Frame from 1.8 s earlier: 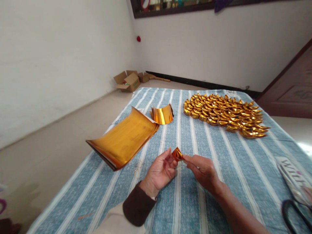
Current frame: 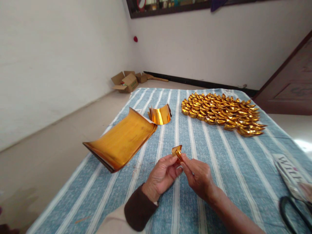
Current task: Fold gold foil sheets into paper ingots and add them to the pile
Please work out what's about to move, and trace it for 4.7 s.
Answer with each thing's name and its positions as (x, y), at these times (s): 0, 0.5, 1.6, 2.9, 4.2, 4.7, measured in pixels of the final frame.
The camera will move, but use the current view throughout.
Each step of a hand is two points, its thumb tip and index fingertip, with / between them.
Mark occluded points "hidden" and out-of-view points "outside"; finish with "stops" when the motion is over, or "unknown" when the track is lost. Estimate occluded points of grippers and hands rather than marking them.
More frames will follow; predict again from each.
right hand: (183, 165)/(178, 156) (184, 165)/(179, 157) (185, 164)/(179, 165) (184, 165)/(179, 164) (184, 165)/(177, 158) (184, 166)/(178, 156)

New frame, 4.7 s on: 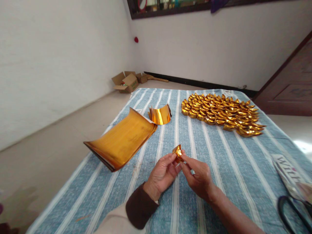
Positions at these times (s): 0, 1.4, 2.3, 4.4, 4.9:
right hand: (183, 165)/(178, 155) (184, 160)/(182, 156) (182, 153)/(182, 153) unknown

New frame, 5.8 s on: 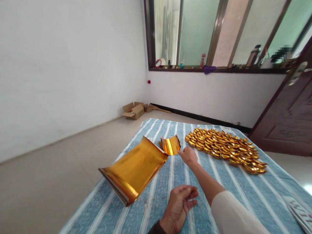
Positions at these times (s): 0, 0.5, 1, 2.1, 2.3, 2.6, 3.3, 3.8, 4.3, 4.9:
small gold foil sheet: (171, 146) (181, 156) (201, 179) (204, 157) (206, 179) (207, 198) (208, 202) (207, 202) (207, 198) (208, 199)
left hand: (193, 188)/(194, 189) (191, 186)/(191, 188) (183, 179)/(180, 185) (194, 158)/(195, 158) (191, 177)/(196, 174) (188, 202)/(195, 197) (191, 212)/(197, 202) (194, 215)/(197, 205) (197, 210)/(195, 206) (199, 205)/(199, 205)
right hand: (179, 152)/(182, 154) (193, 158)/(192, 162) (214, 184)/(219, 194) (217, 163)/(214, 163) (220, 185)/(215, 179) (228, 213)/(216, 198) (229, 218)/(216, 202) (229, 219)/(217, 204) (224, 214)/(218, 207) (224, 208)/(220, 209)

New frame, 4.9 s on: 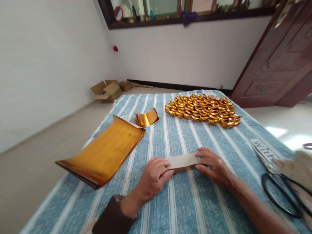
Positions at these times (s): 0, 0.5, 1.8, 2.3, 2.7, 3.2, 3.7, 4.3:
left hand: (172, 171)/(173, 170) (169, 165)/(168, 158) (190, 200)/(189, 171) (191, 200)/(190, 168) (191, 201)/(189, 169) (191, 199)/(189, 167) (188, 197)/(187, 168) (188, 198)/(187, 170)
right hand: (197, 166)/(194, 167) (193, 159)/(197, 163) (196, 156)/(196, 151) (193, 163)/(189, 165) (191, 164)/(189, 166) (190, 171)/(187, 165) (190, 182)/(185, 166) (191, 182)/(188, 168)

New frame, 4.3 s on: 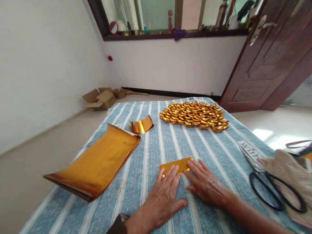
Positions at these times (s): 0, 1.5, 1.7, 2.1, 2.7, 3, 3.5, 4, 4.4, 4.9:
small gold foil sheet: (176, 167) (177, 167) (176, 167) (174, 164) (175, 162) (175, 162) (176, 160) (177, 158) (178, 158) (179, 163)
left hand: (185, 204)/(182, 175) (166, 203)/(167, 181) (164, 201)/(165, 181) (168, 200)/(168, 181) (166, 193)/(169, 182) (162, 187)/(167, 180) (167, 181)/(169, 174) (168, 178)/(170, 171) (170, 176)/(173, 174) (172, 180)/(175, 180)
right hand: (187, 187)/(184, 173) (198, 176)/(193, 169) (198, 175)/(194, 169) (193, 178)/(190, 178) (174, 176)/(175, 177) (173, 174)/(175, 175) (169, 180)/(176, 172) (172, 172)/(176, 172) (174, 172)/(176, 175) (175, 179)/(178, 184)

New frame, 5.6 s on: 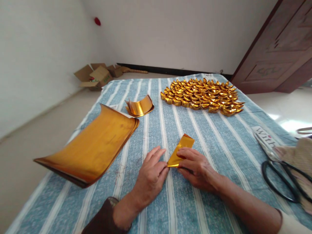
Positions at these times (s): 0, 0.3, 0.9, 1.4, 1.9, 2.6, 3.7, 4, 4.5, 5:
left hand: (166, 166)/(169, 168) (166, 165)/(167, 168) (165, 163)/(164, 170) (164, 163)/(163, 171) (164, 163)/(163, 170) (165, 163)/(164, 169) (165, 165)/(173, 163) stops
right hand: (179, 168)/(177, 170) (180, 164)/(179, 169) (178, 159)/(181, 165) (178, 159)/(181, 164) (178, 159)/(182, 165) (179, 159)/(181, 163) (179, 158)/(180, 164) (180, 159)/(181, 164) (183, 159)/(184, 165) (178, 172)/(171, 167)

